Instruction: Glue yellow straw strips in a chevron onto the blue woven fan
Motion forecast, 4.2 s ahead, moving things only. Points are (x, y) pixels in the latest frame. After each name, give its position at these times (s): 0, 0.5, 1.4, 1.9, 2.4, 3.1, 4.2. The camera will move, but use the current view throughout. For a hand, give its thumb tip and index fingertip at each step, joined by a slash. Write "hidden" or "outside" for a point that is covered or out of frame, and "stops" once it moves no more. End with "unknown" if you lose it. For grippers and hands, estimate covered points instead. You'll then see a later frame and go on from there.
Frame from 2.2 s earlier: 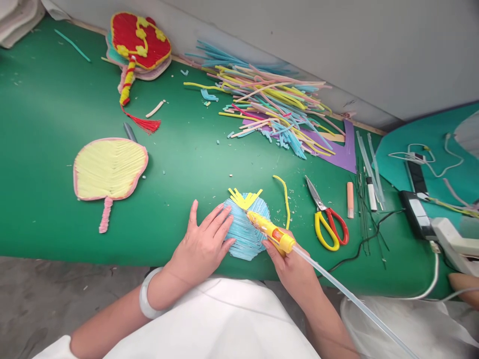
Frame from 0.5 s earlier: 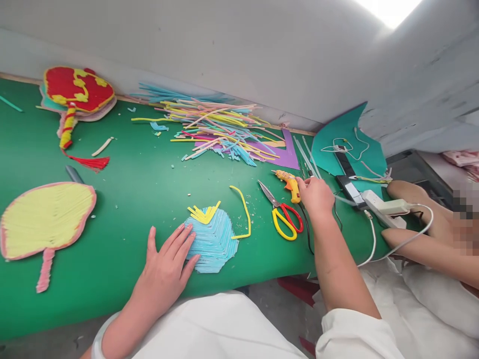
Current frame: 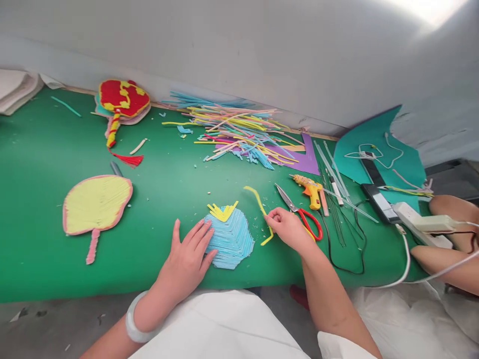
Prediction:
bent yellow strip: (264, 212) (245, 203) (242, 221) (238, 214) (239, 211) (237, 211) (235, 208)
left hand: (214, 249)/(217, 230) (208, 249)/(211, 230) (212, 233)/(211, 238) (208, 219)/(209, 224) (207, 217)/(207, 218) (207, 215)/(207, 215) (207, 214)/(207, 214)
right hand: (264, 215)/(269, 221) (244, 209)/(246, 201) (240, 215)/(241, 221) (237, 209)/(240, 214) (235, 207)/(241, 214) (235, 205)/(241, 209) (234, 202)/(239, 207)

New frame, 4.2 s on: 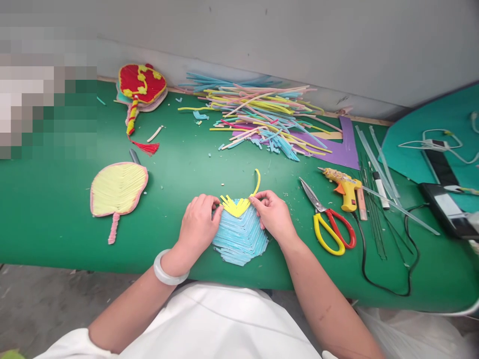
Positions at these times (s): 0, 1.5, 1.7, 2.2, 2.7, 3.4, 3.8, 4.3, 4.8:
left hand: (219, 207)/(219, 206) (242, 244)/(238, 218) (244, 244)/(239, 218) unknown

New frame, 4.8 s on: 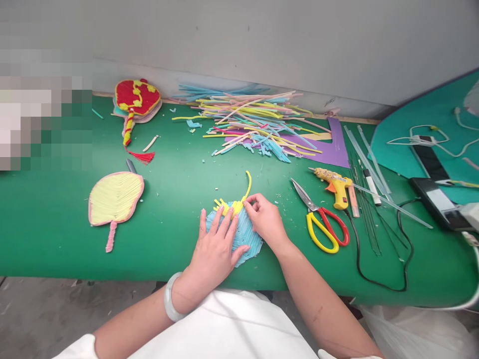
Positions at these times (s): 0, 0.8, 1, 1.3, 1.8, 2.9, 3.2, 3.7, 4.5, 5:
red and yellow scissors: (319, 217) (319, 217) (315, 212) (318, 217) hidden (316, 254) (319, 245) (314, 244) (308, 247) (302, 254)
blue woven fan: (237, 231) (237, 231) (237, 231) (237, 231) (231, 226) stops
left hand: (249, 246)/(240, 217) (249, 243)/(239, 217) (248, 242)/(239, 217) (249, 243)/(240, 217) (244, 249)/(247, 236) (223, 227)/(224, 211) (224, 227)/(224, 209) (225, 229)/(226, 210) (227, 233)/(228, 217) (228, 234)/(229, 219)
right hand: (245, 202)/(245, 206) (278, 193)/(274, 207) (312, 216)/(318, 215) (320, 230)/(326, 216) unknown

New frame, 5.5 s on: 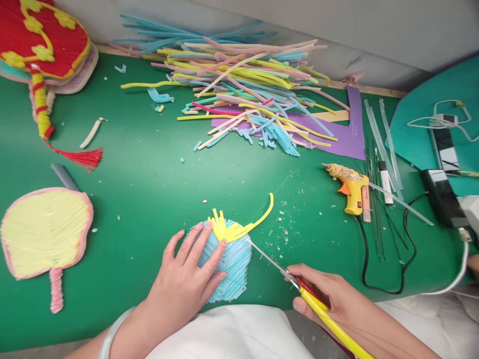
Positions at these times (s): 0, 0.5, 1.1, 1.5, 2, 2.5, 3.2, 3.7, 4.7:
red and yellow scissors: (302, 289) (299, 286) (296, 283) stops
left hand: (224, 268)/(225, 244) (224, 268)/(224, 245) (224, 268)/(225, 245) (225, 267)/(225, 245) (225, 267)/(225, 245) (228, 271)/(226, 243) (235, 279)/(229, 238) (237, 277)/(227, 236) (242, 282)/(236, 240)
right hand: (288, 297)/(284, 288) (281, 292)/(282, 289) (279, 287)/(279, 284) (279, 287)/(278, 285) (278, 286)/(278, 284) (278, 286)/(278, 282) (277, 286)/(277, 281) stops

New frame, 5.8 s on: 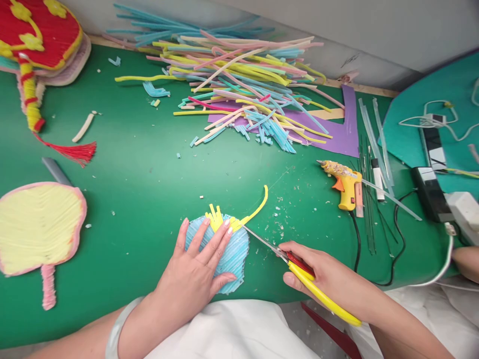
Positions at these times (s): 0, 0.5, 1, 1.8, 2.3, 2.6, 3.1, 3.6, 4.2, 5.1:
bent yellow strip: (253, 214) (253, 214) (253, 214) (253, 214) (253, 214) (253, 214) (253, 214) (275, 197) (210, 337) (222, 332)
red and yellow scissors: (293, 264) (288, 262) (288, 265) (288, 262) (318, 238) (318, 219) (325, 228) stops
left hand: (239, 276)/(232, 234) (238, 275)/(232, 235) (238, 276)/(232, 235) (238, 275)/(232, 234) (238, 275)/(233, 234) (238, 276)/(234, 235) (201, 269)/(209, 255) (208, 281)/(212, 270) (206, 308)/(214, 304) (210, 300)/(216, 297)
right hand: (280, 273)/(278, 261) (274, 269)/(275, 265) (271, 270)/(277, 273) (269, 266)/(279, 269) (299, 242)/(305, 233) (310, 222)/(319, 210) (321, 211)/(318, 209) (279, 192)/(279, 194) (225, 313)/(207, 305) (229, 309)/(223, 301)

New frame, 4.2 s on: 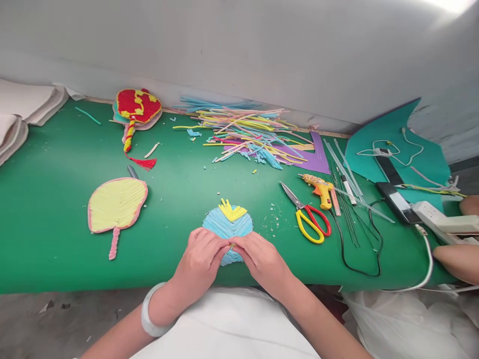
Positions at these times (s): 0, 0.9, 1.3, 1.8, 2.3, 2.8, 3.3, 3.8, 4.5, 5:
bent yellow strip: (231, 245) (238, 243) (238, 228) (237, 232) (232, 235) (231, 238) (232, 234) (234, 237) (230, 241) (230, 240)
left hand: (226, 245)/(230, 250) (228, 243)/(231, 249) (218, 229)/(220, 232) (221, 231)/(224, 233) (225, 224)/(223, 230) (229, 223)/(223, 229) (228, 224)/(224, 231) (231, 228)/(226, 234) (228, 232)/(225, 241) (230, 230)/(228, 233)
right hand: (238, 250)/(226, 246) (241, 243)/(236, 244) (247, 226)/(247, 229) (245, 226)/(246, 231) (240, 227)/(240, 234) (238, 229)/(237, 238) (231, 234)/(231, 237) (233, 237)/(234, 248) (228, 249)/(230, 260) (238, 229)/(234, 219)

